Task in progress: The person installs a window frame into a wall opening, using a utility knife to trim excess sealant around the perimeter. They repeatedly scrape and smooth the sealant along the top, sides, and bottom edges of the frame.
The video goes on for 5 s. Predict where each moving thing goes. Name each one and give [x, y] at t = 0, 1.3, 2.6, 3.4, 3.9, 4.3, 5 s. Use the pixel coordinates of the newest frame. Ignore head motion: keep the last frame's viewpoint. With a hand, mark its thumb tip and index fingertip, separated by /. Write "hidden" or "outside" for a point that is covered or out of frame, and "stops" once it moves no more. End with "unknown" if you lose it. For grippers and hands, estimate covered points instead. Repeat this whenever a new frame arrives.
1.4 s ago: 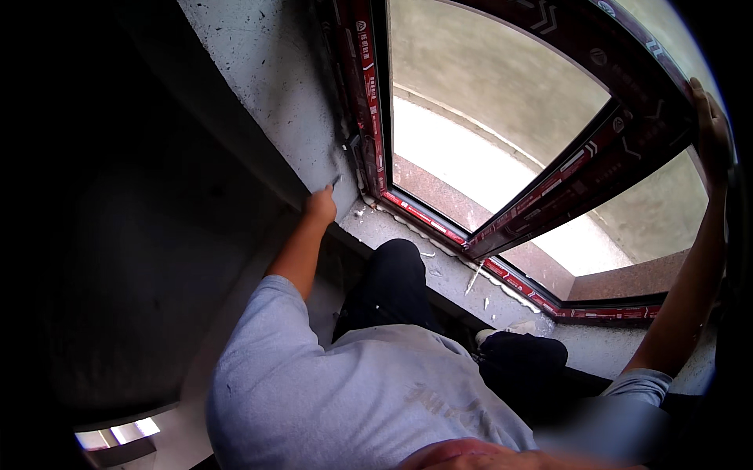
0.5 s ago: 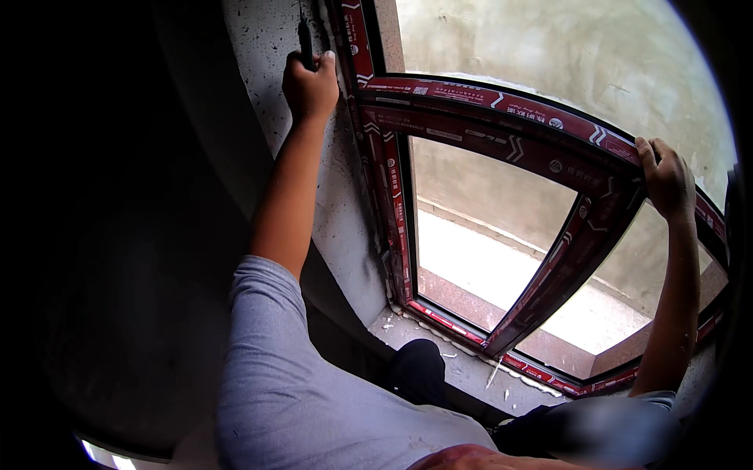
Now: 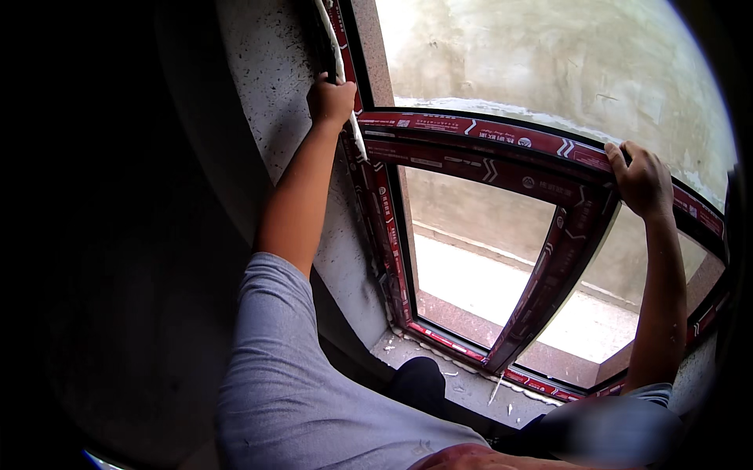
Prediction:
dark green utility knife: [331, 73] [424, 112] [425, 99] [605, 120] [598, 124] [603, 127] [603, 116]
strip of white foam sealant: [339, 65] outside outside outside outside [374, 4] hidden
left hand: [346, 86]/[341, 88] [438, 116]/[433, 111] [445, 114]/[441, 123] outside outside outside [232, 25]/[218, 19]
right hand: [613, 144]/[625, 162] [605, 146]/[621, 161] [603, 152]/[617, 160] [621, 152]/[625, 139] [617, 162]/[620, 151] [621, 162]/[624, 150] [620, 151]/[621, 140]

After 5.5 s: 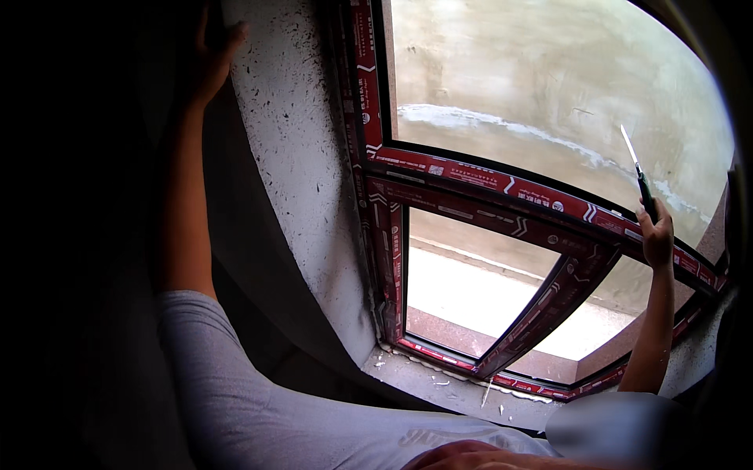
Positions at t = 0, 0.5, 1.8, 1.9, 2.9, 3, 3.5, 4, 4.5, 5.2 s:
dark green utility knife: [644, 188] [652, 176] hidden hidden hidden hidden hidden hidden hidden [628, 169]
left hand: [243, 26]/[208, 3] [254, 26]/outside [253, 26]/outside [251, 27]/outside [253, 24]/outside [255, 24]/outside [258, 23]/outside [252, 24]/outside [264, 20]/outside outside
right hand: [644, 208]/[643, 204] [644, 187]/[651, 195] outside outside outside outside outside outside outside [627, 184]/[635, 192]

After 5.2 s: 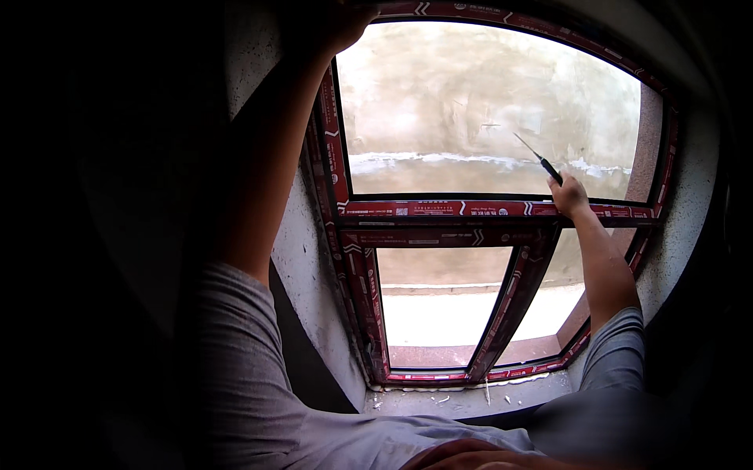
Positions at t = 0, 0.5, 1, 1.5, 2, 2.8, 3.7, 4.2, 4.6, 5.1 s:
dark green utility knife: [548, 168] [537, 178] [541, 179] [543, 180] [540, 179] [538, 179] [543, 180] [549, 180] [547, 180] [541, 176]
left hand: [376, 15]/[345, 12] outside outside outside outside outside outside outside outside [286, 16]/[277, 15]

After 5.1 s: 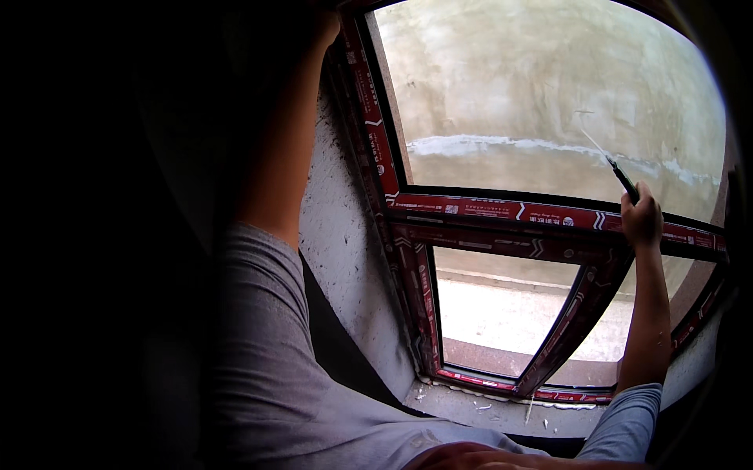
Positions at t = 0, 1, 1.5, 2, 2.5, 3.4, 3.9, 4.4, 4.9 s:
dark green utility knife: [622, 179] [626, 182] [622, 180] [694, 156] [723, 196] hidden hidden hidden hidden
long narrow red protective tape strip: hidden hidden hidden [690, 178] [684, 246] [646, 284] [625, 277] [627, 276] [608, 252]
left hand: [322, 7]/[315, 6] outside outside/[305, 3] [570, 302]/[575, 299] [519, 363]/[527, 364] [443, 387]/[450, 387] [432, 369]/[438, 367] [430, 363]/[439, 363] [412, 289]/[419, 291]
right hand: [630, 192]/[636, 196] [631, 194]/[638, 199] [618, 191]/[624, 193] [668, 159]/[654, 172] [695, 201]/[680, 203] unknown

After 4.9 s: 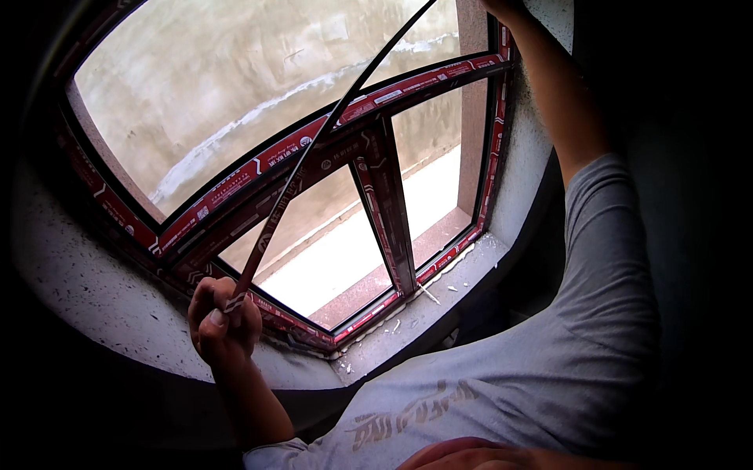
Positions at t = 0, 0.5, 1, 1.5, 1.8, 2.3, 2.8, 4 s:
dark green utility knife: hidden outside [563, 187] [486, 280] [468, 288] [460, 230] [341, 139] [300, 235]
long narrow red protective tape strip: [329, 123] [270, 126] [480, 150] [467, 119] stops
small blue sticker: hidden [516, 5] [516, 201] [460, 300] [445, 307] [432, 253] hidden [328, 160]
wide red protective tape strip: [273, 202] [273, 202] [273, 202] [273, 202] [273, 202] [289, 234] [257, 271] [277, 293]
left hand: [217, 309]/[225, 306] [213, 318]/[219, 315] [431, 306]/[438, 291] [374, 153]/[381, 138] [364, 138]/[371, 129] [315, 289]/[313, 289] [297, 353]/[294, 354] [348, 365]/[350, 359]
right hand: outside [521, 9]/[520, 20] [527, 210]/[524, 211] [472, 303]/[471, 306] [458, 309]/[459, 313] [443, 255]/[442, 260] [345, 155]/[359, 156] [296, 260]/[296, 264]

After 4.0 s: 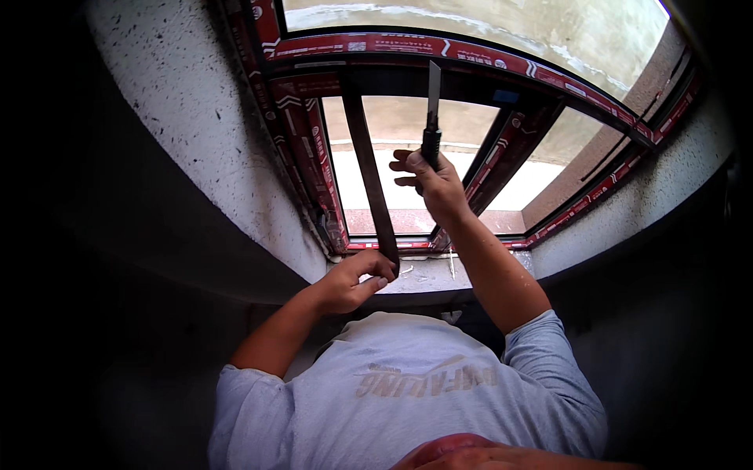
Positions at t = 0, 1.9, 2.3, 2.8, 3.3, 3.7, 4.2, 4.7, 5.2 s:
dark green utility knife: [432, 135] [367, 201] [378, 276] [426, 278] [461, 276] [457, 280] [468, 277] [477, 281] [479, 274]
wide red protective tape strip: [369, 170] [364, 276] [378, 310] [378, 302] [335, 353] [292, 427] hidden hidden hidden
thin red protective tape strip: hidden hidden hidden hidden hidden hidden [501, 174] [489, 168] [446, 163]
left hand: [382, 284]/[387, 278] [385, 320]/[393, 315] [371, 310]/[370, 301] [384, 293]/[368, 296] [331, 428]/[323, 429] [242, 427]/[247, 437] [456, 229]/[452, 225] [508, 102]/[500, 104] [437, 189]/[429, 192]
right hand: [413, 154]/[405, 157] [360, 227]/[354, 233] [385, 299]/[379, 299] [423, 296]/[419, 295] [458, 294]/[456, 293] [455, 296]/[452, 295] [465, 286]/[462, 286] [473, 289]/[471, 289] [474, 282]/[471, 283]

